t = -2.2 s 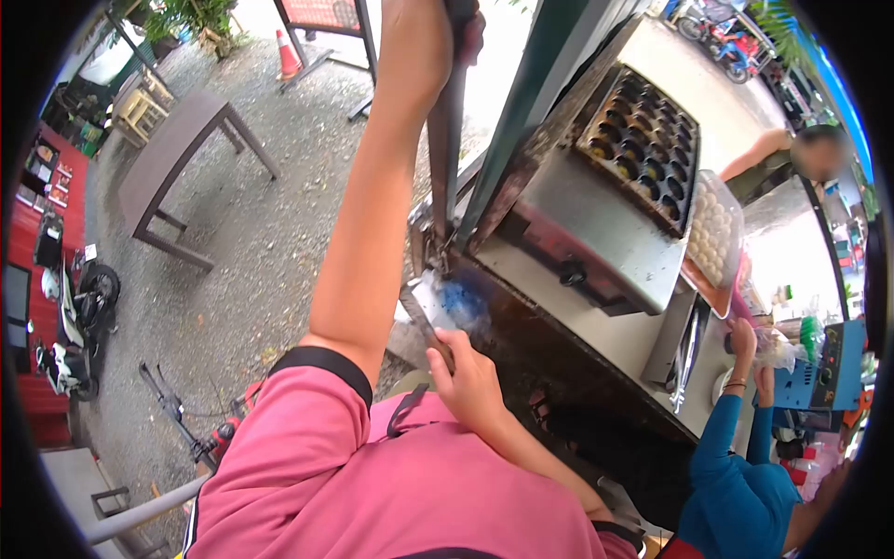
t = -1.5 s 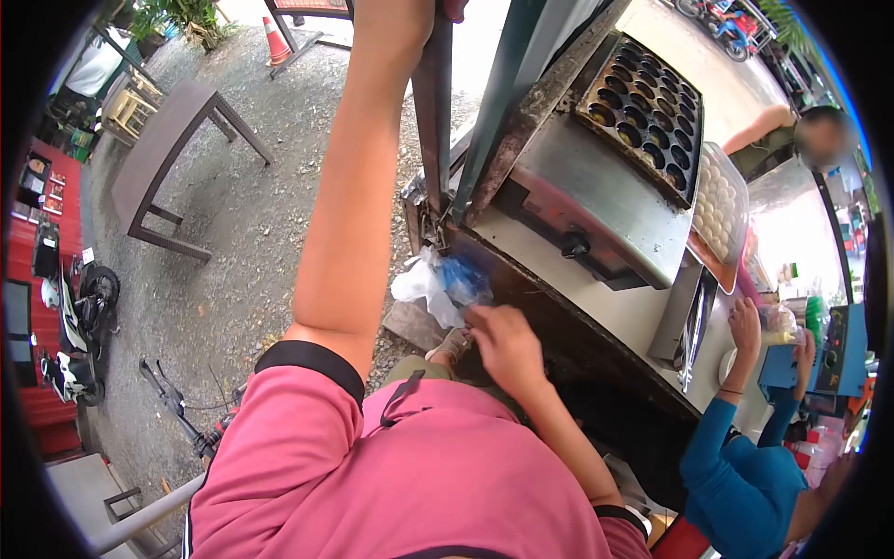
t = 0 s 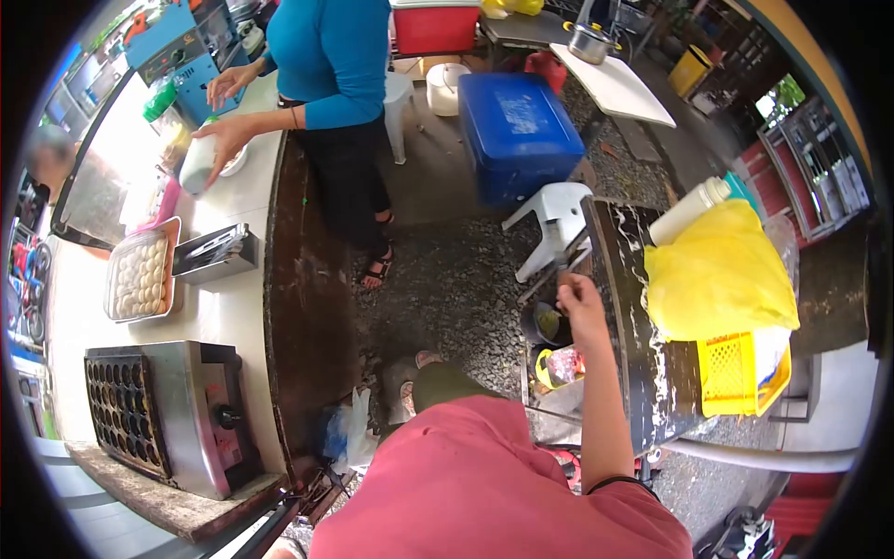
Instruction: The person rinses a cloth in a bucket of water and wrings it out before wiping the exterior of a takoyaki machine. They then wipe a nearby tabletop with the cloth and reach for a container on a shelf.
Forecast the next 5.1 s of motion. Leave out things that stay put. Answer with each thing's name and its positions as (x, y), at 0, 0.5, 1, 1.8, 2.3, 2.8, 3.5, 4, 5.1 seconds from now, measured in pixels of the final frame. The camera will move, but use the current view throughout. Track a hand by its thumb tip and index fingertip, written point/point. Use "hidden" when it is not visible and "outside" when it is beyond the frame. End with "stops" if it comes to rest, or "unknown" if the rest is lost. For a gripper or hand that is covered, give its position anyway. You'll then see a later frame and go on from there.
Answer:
yellow-green cloth: (548, 323) (548, 323) (548, 323) (548, 323) (548, 323) (548, 317) (556, 311) (578, 315) (573, 314)

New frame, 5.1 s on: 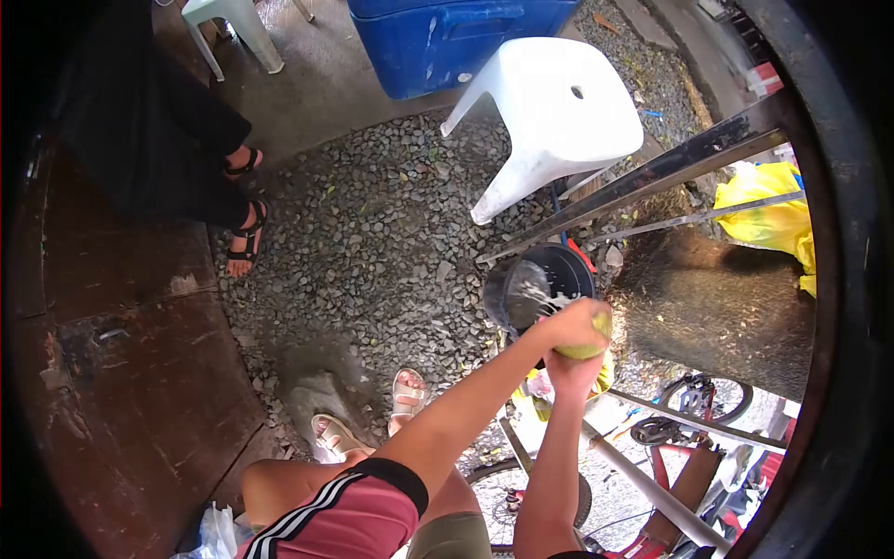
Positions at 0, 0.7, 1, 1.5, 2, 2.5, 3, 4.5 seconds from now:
yellow-green cloth: (587, 338) (600, 328) (593, 335) (589, 348) (571, 329) (335, 385) hidden (240, 553)
left hand: (605, 336)/(611, 314) (588, 297)/(584, 293) (584, 308)/(584, 315) (600, 331)/(594, 336) (553, 289)/(560, 304) (260, 350)/(291, 327) (107, 529)/(96, 495) (248, 557)/(237, 545)
right hand: (597, 336)/(582, 315) (645, 320)/(624, 315) (626, 306)/(618, 321) (590, 320)/(592, 337) (621, 329)/(608, 314) (366, 413)/(402, 388) unknown

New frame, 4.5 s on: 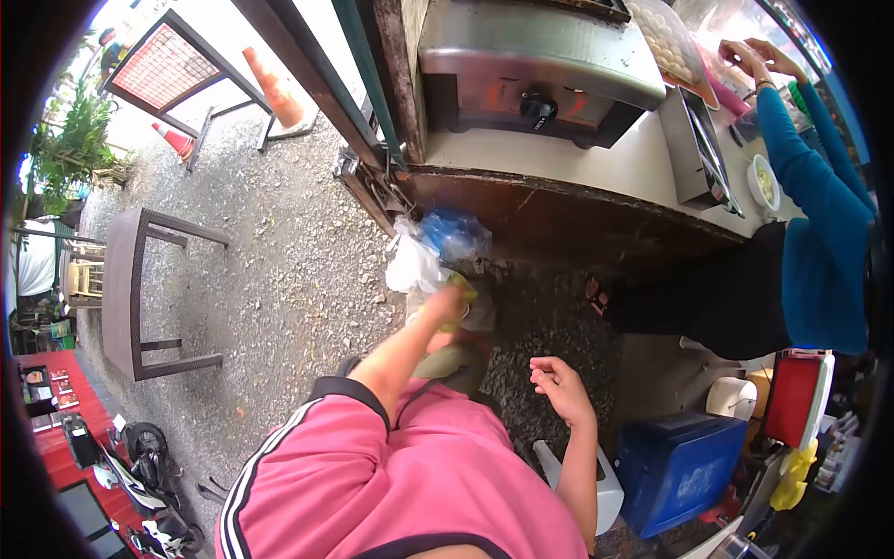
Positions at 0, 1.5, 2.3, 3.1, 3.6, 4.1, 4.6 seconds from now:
yellow-green cloth: (460, 292) (407, 280) (476, 302) (520, 277) (533, 290) (499, 323) (532, 181)
white plastic bag: (411, 263) (399, 255) (398, 266) (420, 267) (423, 280) (418, 270) (418, 270)
left hand: (462, 308)/(465, 292) (385, 263)/(401, 260) (389, 281)/(378, 259) (444, 246)/(457, 232) (410, 261)/(414, 259) (399, 266)/(402, 257) (371, 291)/(373, 278)
right hand: (535, 371)/(534, 361) (403, 295)/(410, 275) (459, 304)/(464, 289) (512, 283)/(530, 266) (518, 286)/(533, 267) (498, 304)/(508, 282) (517, 180)/(532, 152)

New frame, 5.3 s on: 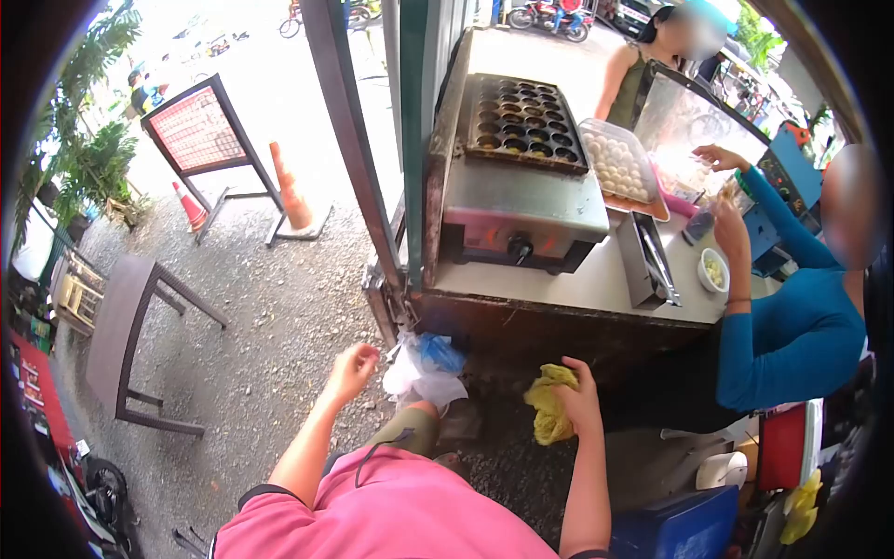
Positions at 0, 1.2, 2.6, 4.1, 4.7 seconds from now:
yellow-green cloth: (552, 402) (475, 176) (584, 208) (594, 200) (616, 168)
left hand: (372, 358)/(374, 354) (336, 131)/(371, 141) (334, 134)/(367, 143) stops
right hand: (555, 388)/(557, 364) (496, 189)/(500, 175) (600, 186)/(596, 168) (611, 187)/(626, 178) (618, 155)/(634, 146)

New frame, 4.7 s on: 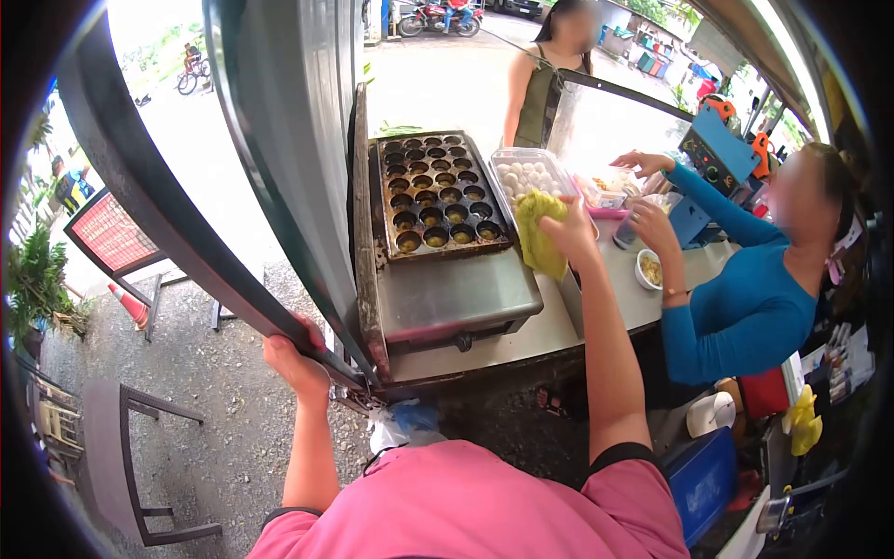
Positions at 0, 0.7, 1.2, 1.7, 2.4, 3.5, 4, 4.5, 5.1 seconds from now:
yellow-green cloth: (541, 231) (549, 289) (502, 280) (441, 287) (558, 284) (538, 279) (534, 342) (534, 351) (418, 376)
left hand: (266, 340)/(297, 319) (265, 341)/(298, 318) (264, 338)/(300, 320) (265, 337)/(299, 318) (265, 341)/(298, 317) (258, 338)/(287, 318) (257, 338)/(269, 304) (260, 335)/(300, 319) (263, 338)/(303, 321)
right hand: (541, 218)/(556, 200) (549, 277)/(542, 258) (473, 279)/(491, 265) (416, 315)/(420, 286) (558, 269)/(566, 249) (545, 299)/(537, 274) (544, 351)/(538, 337) (544, 370)/(540, 345) (423, 397)/(411, 376)

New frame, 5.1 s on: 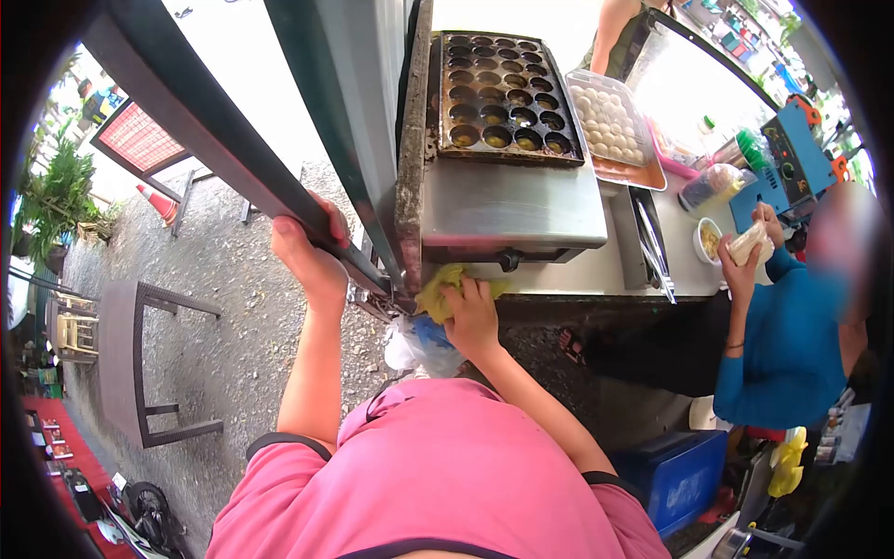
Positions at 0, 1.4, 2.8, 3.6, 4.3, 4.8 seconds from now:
yellow-green cloth: (450, 291) (453, 219) (513, 211) (614, 231) (590, 221) (602, 211)
left hand: (265, 222)/(322, 207) (268, 221)/(321, 209) (370, 209)/(261, 189) (374, 207)/(260, 187) stops
right hand: (450, 316)/(442, 290) (449, 256)/(435, 210) (510, 241)/(500, 192) (612, 251)/(615, 215) (595, 243)/(604, 208) (601, 237)/(600, 210)

